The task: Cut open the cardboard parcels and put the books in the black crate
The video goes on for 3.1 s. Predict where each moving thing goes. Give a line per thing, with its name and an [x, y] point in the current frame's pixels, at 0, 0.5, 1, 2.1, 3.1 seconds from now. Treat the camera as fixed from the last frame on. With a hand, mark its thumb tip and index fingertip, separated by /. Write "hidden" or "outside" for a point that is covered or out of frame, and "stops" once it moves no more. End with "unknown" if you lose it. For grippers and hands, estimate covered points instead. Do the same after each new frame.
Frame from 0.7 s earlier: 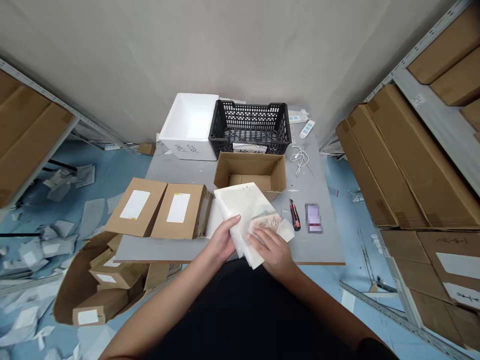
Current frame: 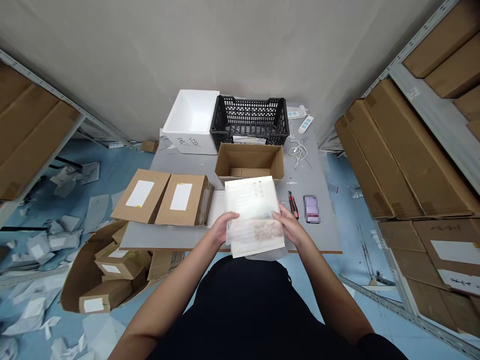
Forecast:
left hand: [238, 217]/[247, 215] [242, 210]/[244, 204] [242, 206]/[259, 211] [243, 215]/[244, 209] [232, 209]/[242, 208]
right hand: [273, 213]/[270, 202] [274, 216]/[271, 210] [278, 215]/[272, 214] [255, 227]/[258, 212] [263, 216]/[265, 206]

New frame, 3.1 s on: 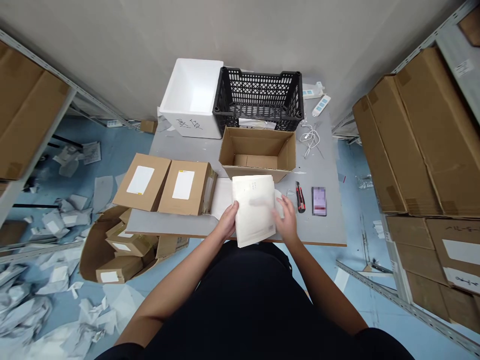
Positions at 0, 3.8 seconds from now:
white foam wrapping sheet: [256, 210] [234, 204]

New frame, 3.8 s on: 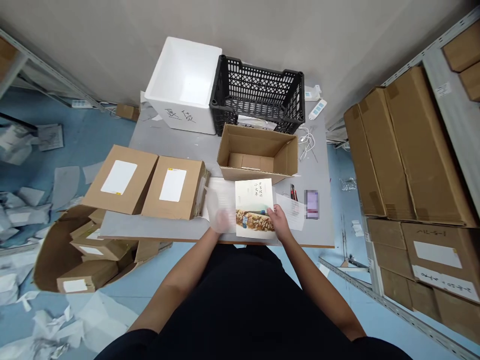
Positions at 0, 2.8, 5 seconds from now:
paperback book with illustrated cover: [254, 208] [256, 214] [221, 218]
white foam wrapping sheet: [229, 207] [248, 207] [248, 207]
left hand: [227, 208]/[237, 212] [241, 219]/[247, 217] [211, 227]/[225, 221]
right hand: [268, 208]/[270, 211] [283, 214]/[280, 201] [247, 218]/[245, 201]

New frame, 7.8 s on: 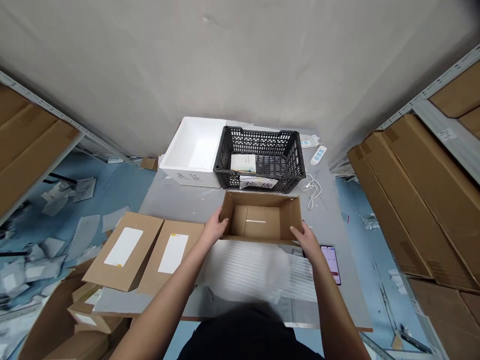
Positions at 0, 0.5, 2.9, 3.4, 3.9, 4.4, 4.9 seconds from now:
open cardboard box: [261, 219] [265, 228] [350, 336] stops
left hand: [231, 220]/[229, 207] [223, 234]/[225, 222] [317, 359]/[311, 346] [235, 317]/[234, 308] [173, 313]/[177, 304] [161, 297]/[164, 291] [165, 287]/[165, 280]
right hand: [290, 229]/[293, 216] [318, 257]/[313, 242] unknown

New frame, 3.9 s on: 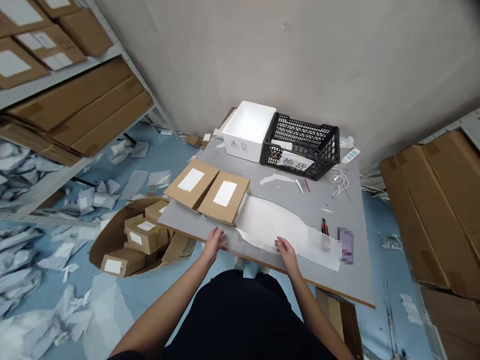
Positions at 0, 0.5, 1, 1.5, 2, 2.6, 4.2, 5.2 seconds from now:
taped cardboard parcel with white label: [226, 197] [226, 197] [226, 199] [239, 189] [274, 208] [276, 214] [278, 218] [275, 220]
left hand: [221, 227]/[220, 227] [215, 214]/[212, 216] [217, 210]/[214, 210] [225, 199]/[219, 194] [253, 211]/[250, 196] [258, 219]/[255, 203] [258, 194]/[262, 198] [260, 212]/[256, 205]
right hand: [278, 241]/[276, 238] [248, 181]/[247, 177] [238, 184]/[239, 184] [261, 182]/[260, 178] [291, 228]/[300, 215] [289, 237]/[297, 226] [313, 213]/[303, 209] [310, 207]/[310, 198]

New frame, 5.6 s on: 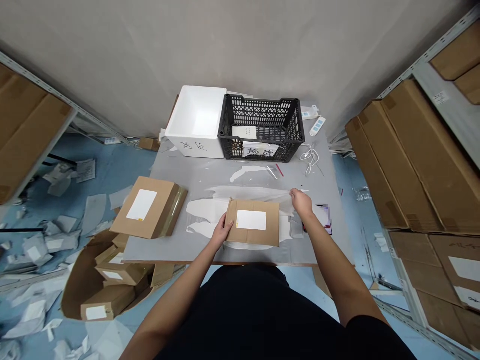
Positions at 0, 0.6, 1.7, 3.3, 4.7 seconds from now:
white foam wrapping sheet: [283, 208] [315, 223] [346, 343] hidden hidden
left hand: [233, 221]/[229, 212] [231, 222]/[228, 211] [236, 222]/[223, 211] [229, 207]/[233, 205] [235, 218]/[233, 209]
right hand: [292, 194]/[291, 194] [358, 231]/[355, 226] outside [291, 211]/[280, 207] [285, 216]/[281, 213]

